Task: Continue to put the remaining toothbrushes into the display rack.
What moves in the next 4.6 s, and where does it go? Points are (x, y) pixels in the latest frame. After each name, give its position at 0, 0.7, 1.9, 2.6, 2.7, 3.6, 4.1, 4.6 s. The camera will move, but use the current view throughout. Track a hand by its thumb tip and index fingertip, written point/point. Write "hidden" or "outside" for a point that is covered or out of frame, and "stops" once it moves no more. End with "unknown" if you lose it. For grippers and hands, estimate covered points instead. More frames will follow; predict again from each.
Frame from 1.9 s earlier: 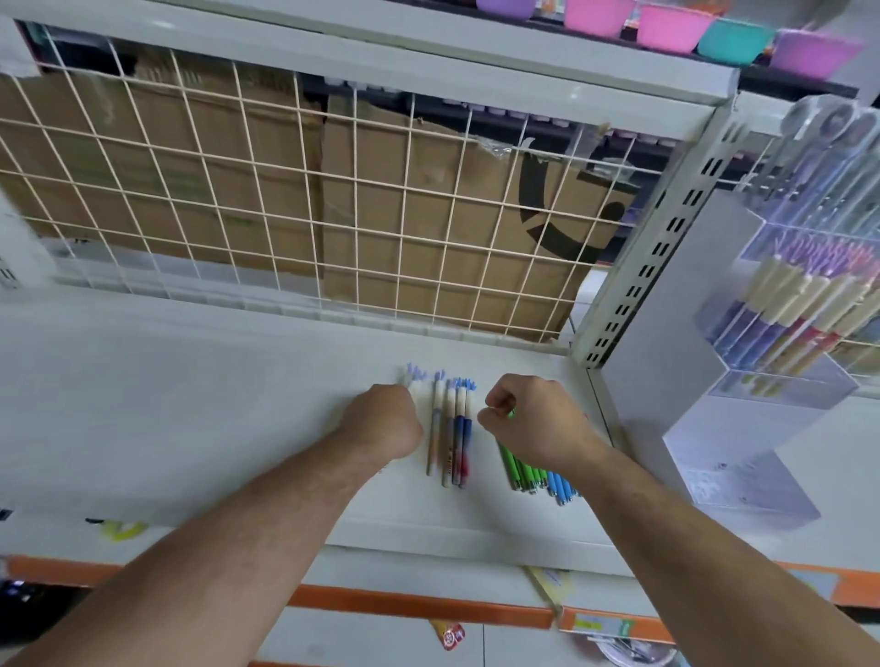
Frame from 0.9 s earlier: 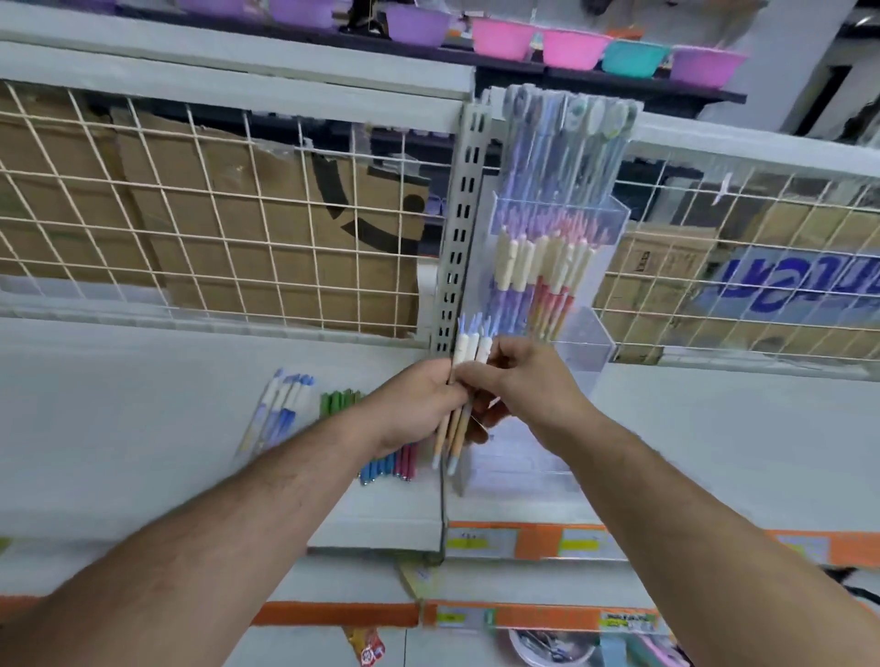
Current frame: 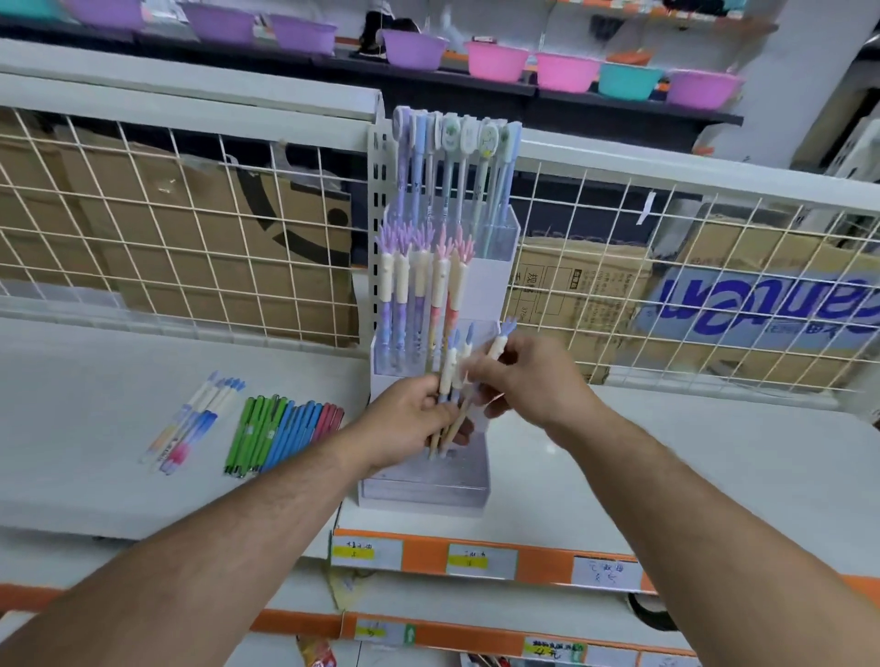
cream and tan pen with light blue top: (481, 373) (487, 266) (467, 297) hidden hidden hidden hidden hidden
cream and tan pen with light blue top: (457, 385) (442, 392) (459, 371) (472, 299) (470, 300) stops
cream and tan pen with light blue top: (444, 389) (431, 391) (430, 389) (431, 385) (431, 385) (431, 388) (439, 386) (500, 282)
left hand: (455, 404)/(469, 402) (440, 417)/(450, 421) (438, 408)/(457, 403) (438, 404)/(457, 397) (437, 404)/(458, 397) (439, 404)/(457, 398) (447, 412)/(455, 425) (448, 459)/(453, 435)
right hand: (471, 361)/(476, 373) (489, 260)/(487, 257) (458, 359)/(474, 372) (480, 291)/(481, 303) (478, 298)/(477, 307) (479, 316)/(481, 326) (440, 391)/(448, 396) (500, 291)/(507, 291)

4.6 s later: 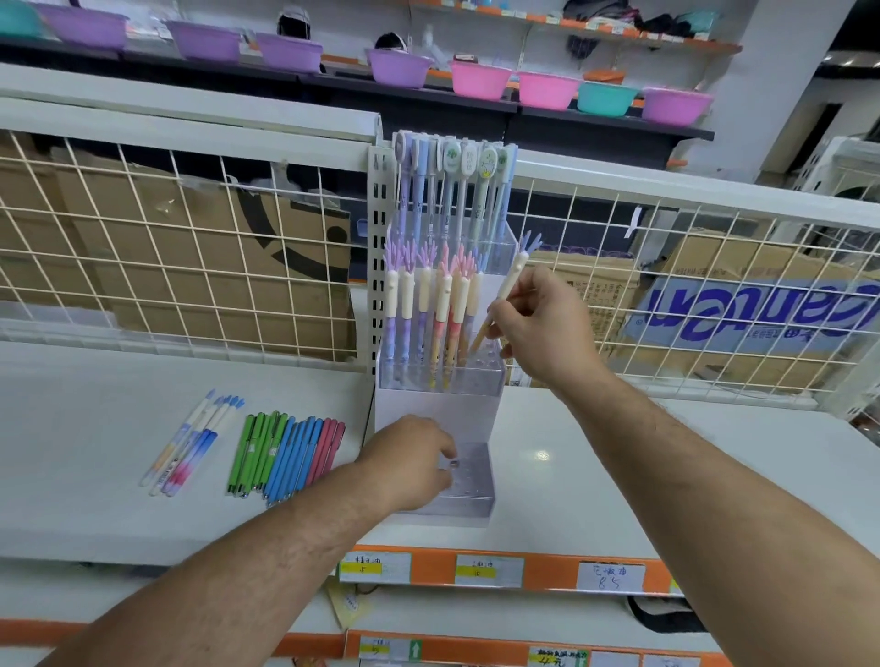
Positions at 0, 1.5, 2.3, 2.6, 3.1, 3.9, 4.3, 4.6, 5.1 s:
cream and tan pen with light blue top: (500, 296) (468, 326) hidden hidden hidden hidden hidden hidden hidden
cream and tan pen with light blue top: (177, 439) (177, 439) (177, 439) (177, 439) (169, 428) (172, 393) (273, 400) (377, 404) (441, 402)
cream and tan pen with light blue top: (186, 446) (186, 446) (186, 446) (186, 446) (180, 431) (179, 389) (278, 404) (383, 409) (527, 345)
left hand: (453, 469)/(457, 445) (410, 449)/(405, 430) (189, 433)/(158, 440) (203, 433)/(163, 431) (181, 430)/(162, 436) (169, 406)/(162, 413) (274, 422)/(279, 415) (375, 433)/(383, 428) (448, 432)/(459, 430)
right hand: (502, 305)/(509, 305) (426, 431)/(432, 419) (217, 440)/(229, 440) (214, 437)/(225, 438) (213, 437)/(226, 436) (239, 443)/(243, 443) (268, 398)/(273, 405) (375, 405)/(386, 420) (517, 344)/(522, 362)

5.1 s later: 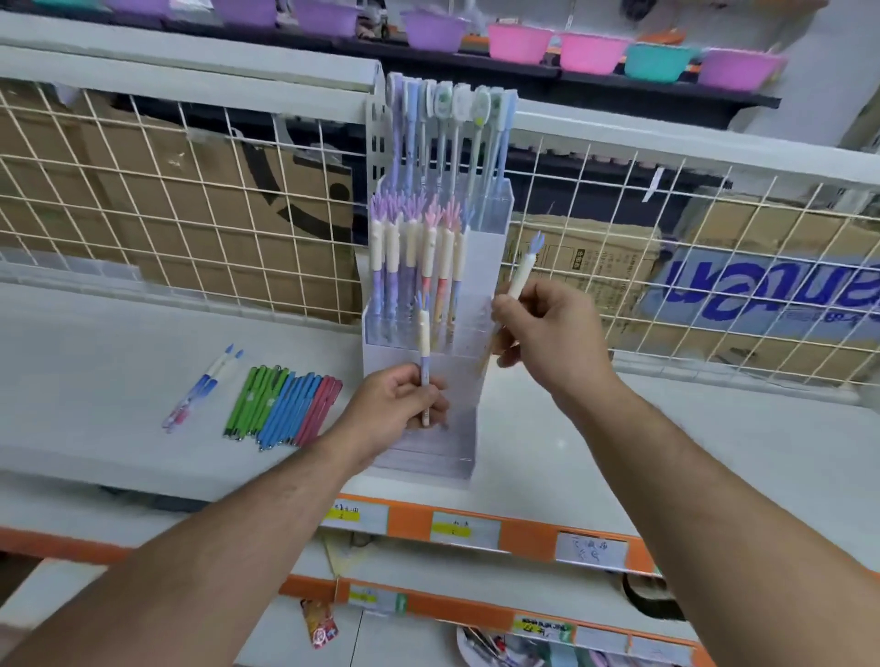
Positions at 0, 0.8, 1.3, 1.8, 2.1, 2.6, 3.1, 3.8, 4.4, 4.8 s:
cream and tan pen with light blue top: (425, 360) (430, 361) (430, 360) (433, 354) (445, 352) (497, 248) (475, 273) (472, 276) hidden hidden
cream and tan pen with light blue top: (509, 303) (489, 234) (472, 268) (473, 270) (473, 270) (473, 270) hidden hidden hidden hidden
left hand: (431, 391)/(442, 390) (434, 396)/(446, 388) (433, 401)/(446, 387) (433, 392)/(447, 381) (444, 396)/(453, 384) (443, 411)/(448, 387) (441, 409)/(448, 386) (442, 403)/(450, 388) (276, 393)/(284, 391) (199, 387)/(180, 387)
right hand: (501, 302)/(505, 321) (487, 231)/(483, 241) (468, 271)/(476, 280) (448, 349)/(450, 355) (439, 351)/(450, 363) (490, 248)/(498, 265) (469, 278)/(479, 293) (463, 374)/(470, 368) (291, 383)/(303, 382) (232, 381)/(243, 384)

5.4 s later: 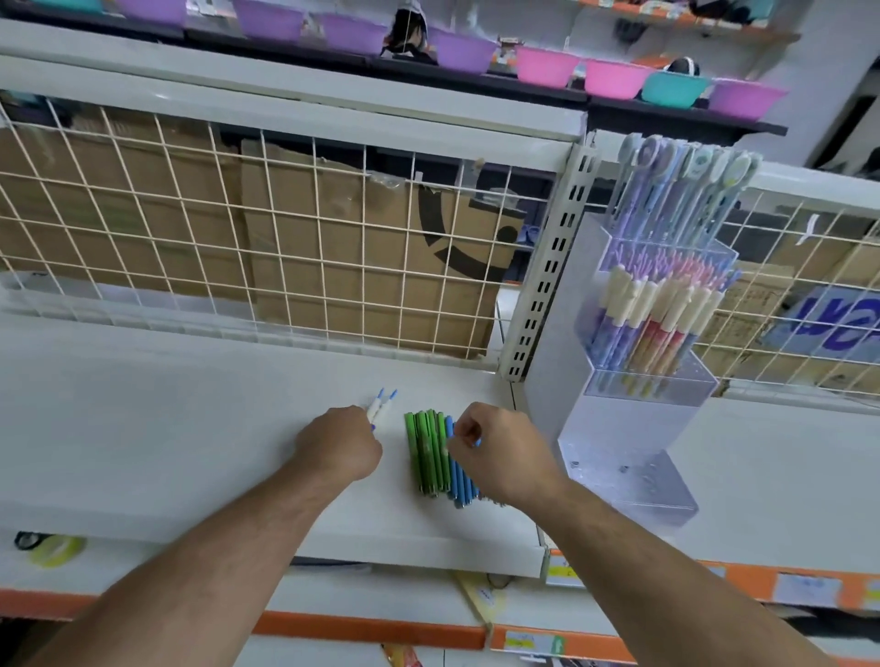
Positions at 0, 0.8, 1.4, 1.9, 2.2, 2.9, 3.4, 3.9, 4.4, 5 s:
cream, blue and pink pen: (371, 413) (628, 426) (657, 419) (665, 429) (668, 427) (681, 425) (776, 305) (718, 325) stops
cream, blue and pink pen: (380, 413) (653, 423) (799, 314) (723, 315) (718, 317) (730, 321) (730, 321) hidden hidden hidden
left hand: (361, 436)/(362, 439) (625, 437)/(646, 447) (662, 435)/(677, 425) (661, 449)/(681, 436) (664, 450)/(686, 444) (669, 446)/(691, 454) (678, 461)/(683, 452) (663, 471)/(659, 460) (664, 470)/(660, 460) (646, 450)/(631, 434)
right hand: (455, 434)/(459, 436) (642, 413)/(650, 429) (783, 317)/(779, 321) (708, 321)/(707, 330) (700, 328)/(703, 336) (689, 428)/(701, 436) (774, 306)/(779, 309) (719, 329)/(732, 334) (715, 361)/(725, 364) (694, 437)/(690, 436)

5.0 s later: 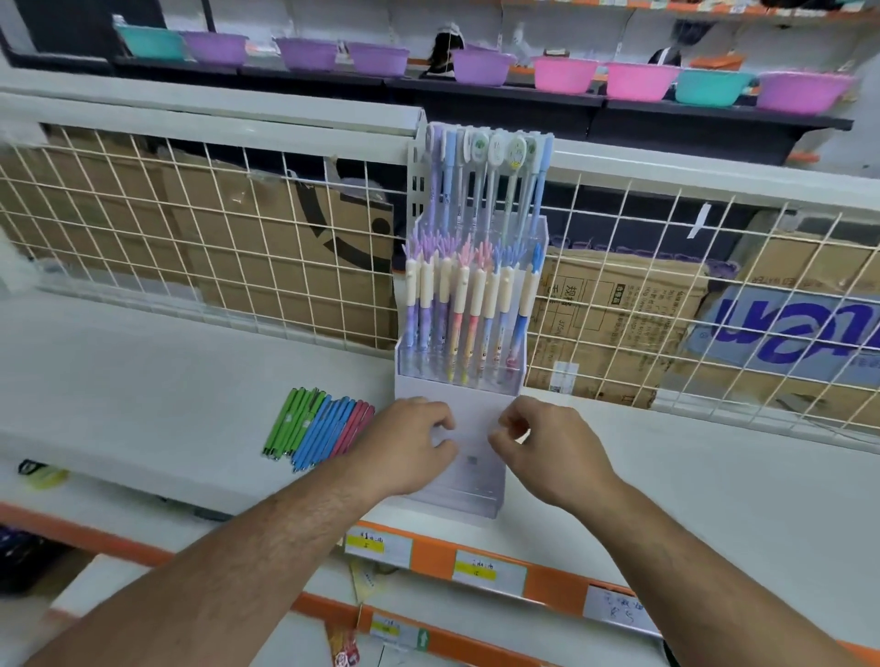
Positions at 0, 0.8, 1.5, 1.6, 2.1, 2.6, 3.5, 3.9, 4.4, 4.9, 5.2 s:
green pen: (300, 424) (300, 424) (281, 401) (279, 400) (274, 378) (318, 395) (384, 409) (363, 406) (317, 417) (303, 432) (246, 427)
green pen: (290, 422) (290, 422) (277, 398) (275, 397) (274, 378) (318, 393) (327, 447) (324, 445) (313, 449) (306, 452) (292, 450)
green pen: (279, 421) (279, 421) (278, 398) (276, 397) (283, 380) (330, 396) (336, 453) (346, 451) stops
left hand: (455, 434)/(454, 420) (291, 416)/(266, 411) (263, 419)/(253, 415) (259, 417)/(254, 411) (271, 393)/(269, 401) (337, 403)/(351, 407) (350, 441)/(367, 444) (359, 442)/(373, 447) (363, 444)/(378, 449) (363, 443)/(378, 448) (359, 441)/(378, 440)
right hand: (495, 424)/(501, 425) (295, 415)/(306, 416) (299, 414)/(305, 417) (300, 415)/(306, 417) (302, 426)/(306, 427) (340, 396)/(340, 412) (429, 388)/(427, 399) (428, 394)/(426, 393) (412, 399)/(407, 400) (403, 418)/(410, 426) (387, 430)/(397, 446)

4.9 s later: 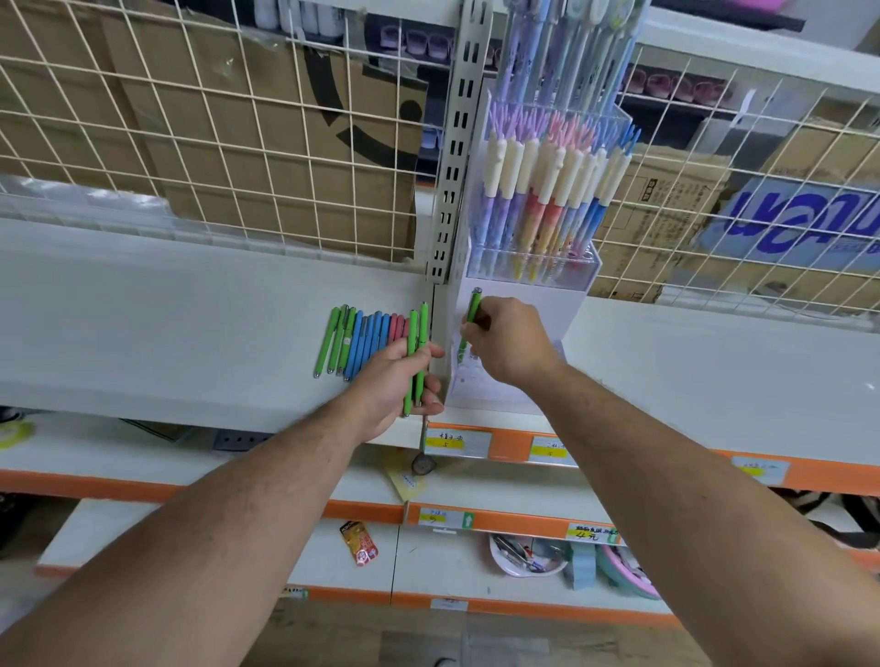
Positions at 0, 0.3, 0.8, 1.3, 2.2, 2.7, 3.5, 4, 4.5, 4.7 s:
green pen: (421, 355) (420, 350) (448, 338) (478, 315) (457, 324) stops
green pen: (410, 362) (407, 359) (410, 368) (407, 365) (410, 365) (435, 343) (479, 319) (469, 347) stops
left hand: (427, 351)/(442, 356) (425, 350)/(445, 347) (424, 362)/(448, 362) (425, 361)/(434, 371) (418, 378)/(439, 377) (431, 393)/(447, 386) (420, 402)/(437, 399) (421, 401)/(437, 397) (419, 402)/(438, 396) (419, 392)/(436, 389)
right hand: (468, 322)/(473, 330) (461, 334)/(473, 349) (454, 324)/(462, 341) (488, 306)/(490, 320) (451, 352)/(455, 368) (441, 328)/(451, 347) (478, 308)/(489, 318) (473, 327)/(481, 336) (470, 341)/(482, 339) (470, 367)/(474, 380)

